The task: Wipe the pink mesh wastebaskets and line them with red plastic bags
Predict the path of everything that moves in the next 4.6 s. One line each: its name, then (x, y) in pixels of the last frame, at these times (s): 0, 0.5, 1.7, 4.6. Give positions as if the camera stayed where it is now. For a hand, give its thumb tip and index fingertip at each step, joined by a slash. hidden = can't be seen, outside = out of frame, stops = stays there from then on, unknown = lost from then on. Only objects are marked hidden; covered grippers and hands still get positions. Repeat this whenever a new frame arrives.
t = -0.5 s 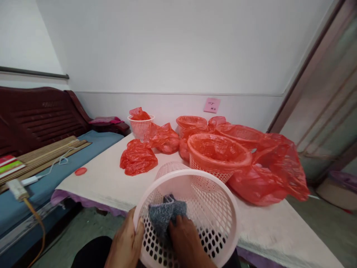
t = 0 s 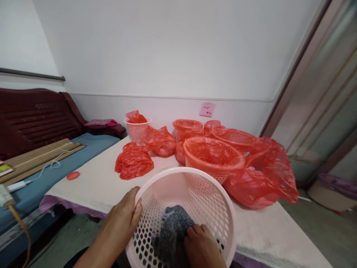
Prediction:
pink mesh wastebasket: (182, 216) (187, 214) (194, 225) (175, 226)
blue-gray cleaning cloth: (173, 232) (165, 228) (181, 206) (167, 243)
left hand: (141, 200)/(144, 190) (159, 182)/(158, 177) (160, 213)/(157, 223) (156, 185)/(156, 184)
right hand: (184, 246)/(185, 250) (170, 249)/(162, 245) (179, 218)/(175, 216) outside

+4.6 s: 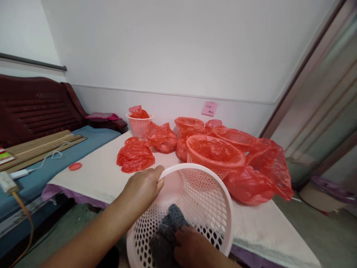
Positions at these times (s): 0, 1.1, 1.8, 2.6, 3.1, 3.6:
pink mesh wastebasket: (181, 214) (179, 217) (190, 220) (177, 214) (179, 216) (177, 210)
blue-gray cleaning cloth: (169, 232) hidden (177, 205) (201, 211) (194, 192) hidden
left hand: (163, 177)/(162, 176) (146, 195)/(151, 183) (166, 191)/(170, 185) (158, 172)/(157, 175) (166, 177)/(165, 181) (163, 168)/(163, 172)

